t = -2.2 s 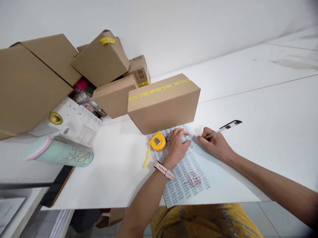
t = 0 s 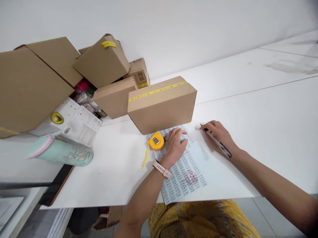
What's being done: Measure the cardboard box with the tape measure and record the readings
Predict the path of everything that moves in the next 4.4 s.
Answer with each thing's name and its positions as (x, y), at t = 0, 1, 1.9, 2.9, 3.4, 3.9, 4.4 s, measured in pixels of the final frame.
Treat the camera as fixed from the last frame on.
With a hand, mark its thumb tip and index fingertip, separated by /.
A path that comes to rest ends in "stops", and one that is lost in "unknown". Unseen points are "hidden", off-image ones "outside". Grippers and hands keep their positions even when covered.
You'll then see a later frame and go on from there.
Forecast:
cardboard box with yellow tape stripe: (162, 106) (161, 108) (177, 151) stops
yellow tape measure: (157, 141) (145, 153) (170, 206) (107, 149) (109, 179) outside (201, 237)
black and clear pen: (217, 141) (220, 154) stops
left hand: (185, 139)/(188, 135) (134, 154)/(149, 144) outside/(155, 163) (99, 143)/(111, 137) (101, 201)/(119, 155) outside/(210, 217) outside/(202, 205)
right hand: (205, 132)/(201, 131) (169, 105)/(167, 95) (245, 170)/(248, 189) (207, 121)/(208, 131) (210, 103)/(211, 115) (163, 109)/(169, 113) (163, 109)/(169, 112)

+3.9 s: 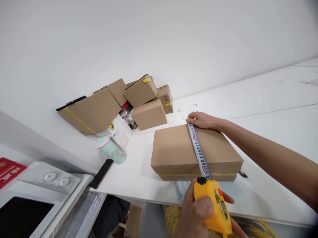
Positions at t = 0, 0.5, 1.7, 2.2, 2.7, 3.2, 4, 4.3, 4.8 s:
cardboard box with yellow tape stripe: (195, 152) (195, 152) (186, 130) (179, 126) (181, 128) (180, 127) (182, 129) (184, 140) (179, 134)
yellow tape measure: (213, 205) (213, 208) (155, 149) (147, 133) (204, 180) (204, 178) (189, 195) (155, 175) (161, 167)
left hand: (210, 199)/(219, 191) (205, 210)/(216, 191) (158, 145)/(155, 141) (154, 128)/(148, 126) (214, 178)/(201, 162) (211, 177)/(201, 162) (196, 197)/(178, 165) (159, 171)/(151, 162) (168, 165)/(158, 157)
right hand: (185, 121)/(190, 124) (185, 121)/(190, 123) (206, 103)/(199, 108) (186, 99)/(190, 106) (187, 100)/(182, 101) (185, 107)/(175, 107) (186, 105)/(186, 105) (191, 120)/(194, 120) (193, 130)/(192, 125)

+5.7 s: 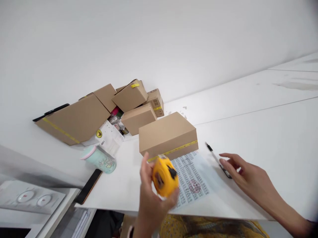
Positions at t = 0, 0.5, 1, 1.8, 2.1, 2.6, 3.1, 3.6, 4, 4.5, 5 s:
yellow tape measure: (165, 177) (149, 134) (175, 127) stops
black and clear pen: (218, 160) (218, 160) (242, 146) (269, 134) (277, 150) (262, 145) (254, 142) (250, 139) (249, 142) stops
left hand: (174, 183)/(146, 155) (166, 146)/(159, 134) (215, 206)/(205, 173) (228, 185)/(227, 167) (231, 182)/(217, 152) (230, 179)/(218, 151) (227, 176)/(219, 153) stops
right hand: (221, 164)/(219, 159) (227, 161)/(221, 154) (233, 158)/(242, 153) (278, 137)/(256, 132) (282, 149)/(257, 155) (241, 148)/(235, 154) (228, 150)/(232, 155) (227, 150)/(236, 157) (227, 152)/(237, 160) stops

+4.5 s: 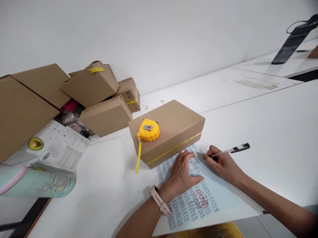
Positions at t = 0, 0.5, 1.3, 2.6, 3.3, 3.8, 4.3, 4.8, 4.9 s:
black and clear pen: (227, 151) (228, 151) (227, 150) (230, 150) (230, 149) (230, 149) (229, 149) (223, 162) (215, 163)
left hand: (203, 181)/(197, 157) (203, 181)/(196, 156) (203, 180)/(197, 157) (202, 180)/(197, 156) (202, 180)/(197, 157) (203, 180)/(197, 157) (202, 180)/(196, 157) (206, 185)/(201, 161) (209, 187)/(208, 168)
right hand: (202, 155)/(211, 161) (203, 154)/(212, 160) (203, 154)/(212, 160) (204, 153)/(213, 159) (205, 153)/(214, 159) (205, 152)/(213, 158) (205, 152)/(214, 159) (224, 150)/(211, 143) (226, 150)/(212, 140)

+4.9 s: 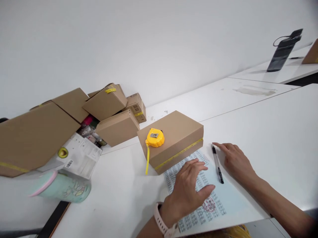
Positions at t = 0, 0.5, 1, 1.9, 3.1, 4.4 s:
yellow tape measure: (156, 138) (154, 136) (186, 179) (121, 154) hidden (190, 170)
left hand: (210, 185)/(207, 168) (160, 137)/(146, 129) (181, 186)/(183, 172) (114, 148)/(120, 148) unknown
right hand: (228, 154)/(214, 145) (232, 147)/(225, 140) (210, 171)/(212, 191) (185, 113)/(192, 117) (166, 110)/(175, 114) (161, 119)/(158, 120)

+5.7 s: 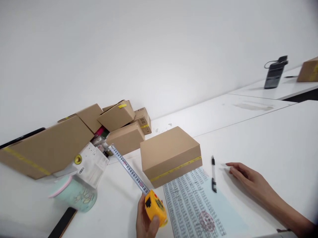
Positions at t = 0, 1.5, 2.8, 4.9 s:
cardboard box with yellow tape stripe: (170, 156) (171, 157) (170, 153) (166, 148)
yellow tape measure: (156, 208) (202, 226) (203, 224) outside
left hand: (153, 212)/(145, 194) outside/(192, 199) outside/(194, 202) (201, 232)/(204, 221)
right hand: (231, 171)/(227, 169) (185, 131)/(182, 130) (179, 131)/(167, 130) (224, 172)/(219, 165)

